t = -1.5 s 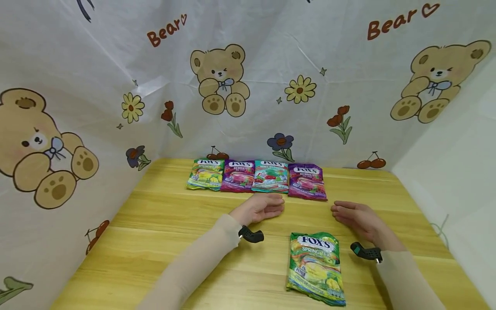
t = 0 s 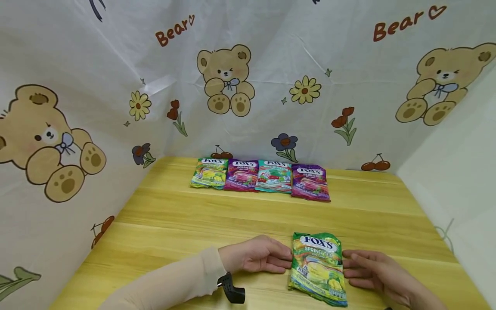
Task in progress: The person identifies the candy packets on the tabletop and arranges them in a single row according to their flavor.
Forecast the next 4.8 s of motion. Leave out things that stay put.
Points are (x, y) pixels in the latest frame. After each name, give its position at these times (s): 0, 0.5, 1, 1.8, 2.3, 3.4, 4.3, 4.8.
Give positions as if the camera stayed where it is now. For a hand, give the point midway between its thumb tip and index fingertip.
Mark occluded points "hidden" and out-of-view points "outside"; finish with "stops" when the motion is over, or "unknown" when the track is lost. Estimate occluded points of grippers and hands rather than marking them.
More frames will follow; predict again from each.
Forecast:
green Fox's Spring Tea candy packet: (318, 268) (321, 266) (320, 258) (319, 239) (327, 221) (342, 190) (348, 186) (346, 184)
left hand: (295, 254) (300, 256) (308, 256) (313, 234) (322, 217) (332, 194) stops
right hand: (349, 257) (343, 256) (334, 253) (330, 241) (337, 227) (354, 195) (361, 190) (361, 187)

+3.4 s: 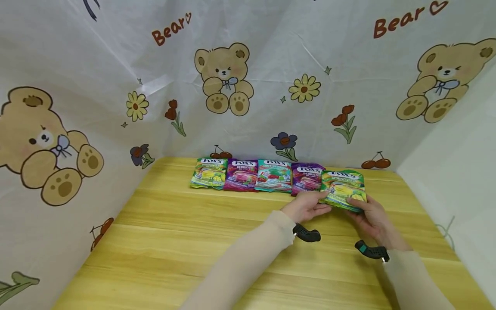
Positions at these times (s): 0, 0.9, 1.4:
right hand: (355, 194) (362, 189) (362, 186)

